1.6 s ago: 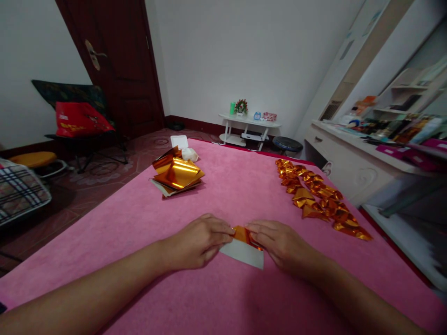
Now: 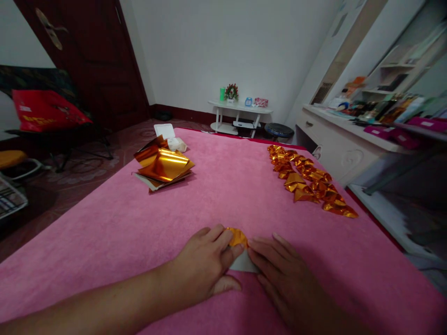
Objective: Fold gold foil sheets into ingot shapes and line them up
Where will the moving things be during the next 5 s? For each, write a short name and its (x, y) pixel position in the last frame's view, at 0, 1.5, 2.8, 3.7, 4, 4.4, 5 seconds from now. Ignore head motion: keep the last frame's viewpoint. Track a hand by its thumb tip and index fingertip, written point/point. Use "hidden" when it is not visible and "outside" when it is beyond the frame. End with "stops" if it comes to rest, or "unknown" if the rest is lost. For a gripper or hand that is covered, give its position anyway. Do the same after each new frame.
gold foil sheet: (240, 249) (231, 236) stops
left hand: (246, 295)/(246, 248) (229, 254)/(237, 247) (231, 254)/(237, 248) (230, 252)/(238, 246) (229, 253)/(234, 251) (235, 256)/(238, 255) (229, 247)/(227, 252)
right hand: (261, 270)/(245, 253) (252, 248)/(243, 244) (248, 245)/(242, 249) (242, 254)/(236, 245) (247, 255)/(242, 260) (251, 251)/(242, 259) (249, 249)/(239, 256)

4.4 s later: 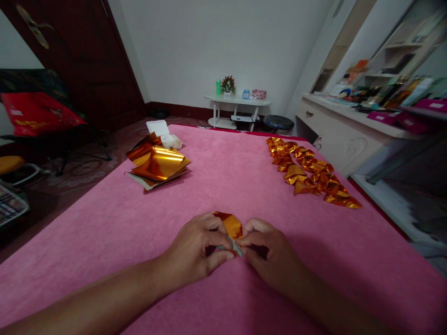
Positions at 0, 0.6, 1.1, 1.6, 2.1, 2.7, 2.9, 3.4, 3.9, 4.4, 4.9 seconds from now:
left hand: (233, 255)/(237, 253) (226, 245)/(225, 250) (230, 245)/(221, 248) (229, 244)/(220, 246) (227, 242)/(222, 246) (231, 249)/(227, 243) (229, 244)/(228, 248) (227, 243)/(224, 249) (230, 243)/(236, 234) (236, 243)/(244, 240) (233, 243)/(243, 237)

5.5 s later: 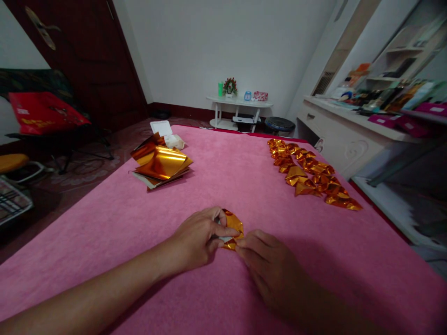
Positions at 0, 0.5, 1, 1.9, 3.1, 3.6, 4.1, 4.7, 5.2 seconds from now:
left hand: (222, 242)/(242, 239) (230, 251)/(238, 246) (202, 238)/(212, 236) (218, 243)/(232, 236) (222, 250)/(244, 245) (228, 254)/(242, 248) (229, 258)/(247, 246) (230, 260)/(246, 249) (232, 259)/(245, 251)
right hand: (247, 262)/(234, 260) (245, 260)/(234, 260) (246, 248)/(234, 249) (244, 217)/(242, 219) (254, 252)/(244, 246) (244, 237)/(242, 244) (245, 238)/(244, 235) (244, 236)/(244, 234) (246, 233)/(247, 233)

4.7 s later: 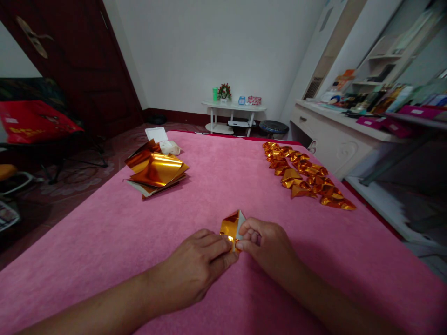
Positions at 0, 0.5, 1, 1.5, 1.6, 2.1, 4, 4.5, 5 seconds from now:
gold foil sheet: (233, 230) (233, 230) (235, 231) (234, 230) (234, 229) (235, 229) (238, 233) (240, 255) (241, 257)
left hand: (228, 269)/(244, 256) (230, 267)/(244, 258) (228, 268)/(243, 258) (228, 268)/(243, 258) (228, 268)/(243, 258) (226, 266)/(245, 257) (230, 268)/(243, 262) (227, 262)/(228, 258) (225, 260)/(231, 260)
right hand: (242, 242)/(242, 241) (244, 239)/(244, 239) (253, 239)/(250, 241) (247, 241)/(244, 244) (247, 242)/(243, 245) (245, 247)/(242, 252) (238, 204)/(239, 214) (256, 239)/(255, 241) (267, 255)/(252, 260)

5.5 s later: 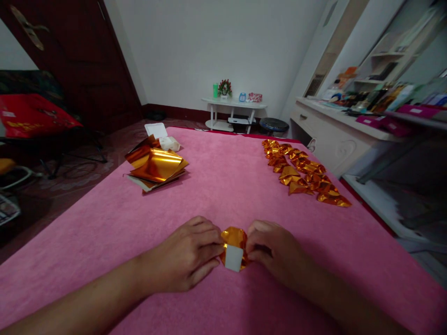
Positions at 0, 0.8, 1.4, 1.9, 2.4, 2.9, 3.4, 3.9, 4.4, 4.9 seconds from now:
gold foil sheet: (234, 248) (235, 246) (239, 238) (239, 238) (238, 237) (231, 199) (231, 207) (232, 211) (230, 215) (228, 215)
left hand: (221, 260)/(231, 255) (222, 256)/(233, 252) (226, 233)/(221, 240) (230, 231)/(222, 234) (233, 242)/(224, 237) (231, 200)/(230, 205) (236, 213)/(238, 207) (236, 214)/(235, 205) (239, 219)/(236, 210) (238, 219)/(238, 212)
right hand: (251, 251)/(252, 257) (256, 253)/(247, 256) (257, 244)/(257, 254) (258, 244)/(260, 253) (254, 248)/(257, 250) (238, 203)/(236, 206) (238, 210)/(239, 206) (240, 212)/(235, 210) (239, 213)/(232, 212) (240, 213)/(233, 214)

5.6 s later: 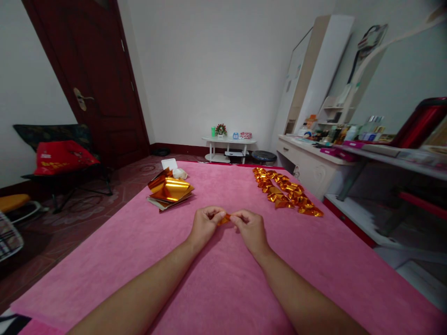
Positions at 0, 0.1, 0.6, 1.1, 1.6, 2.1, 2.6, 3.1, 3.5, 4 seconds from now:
gold foil sheet: (225, 219) (225, 219) (230, 212) (229, 215) (230, 221) (234, 216) (234, 208) (227, 211) stops
left hand: (226, 213)/(227, 216) (226, 215)/(227, 218) (227, 213)/(225, 209) (226, 210)/(226, 214) (228, 213)/(222, 225) (229, 213)/(221, 225) (225, 207)/(218, 221) (230, 217)/(229, 206) (227, 212)/(230, 213) (227, 216)/(229, 212)
right hand: (233, 216)/(231, 220) (232, 217)/(231, 223) (240, 211)/(242, 222) (238, 213)/(241, 224) (235, 214)/(236, 222) (240, 210)/(240, 218) (237, 210)/(236, 215) (240, 209)/(238, 220) (235, 210)/(236, 210) (234, 212)/(235, 215)

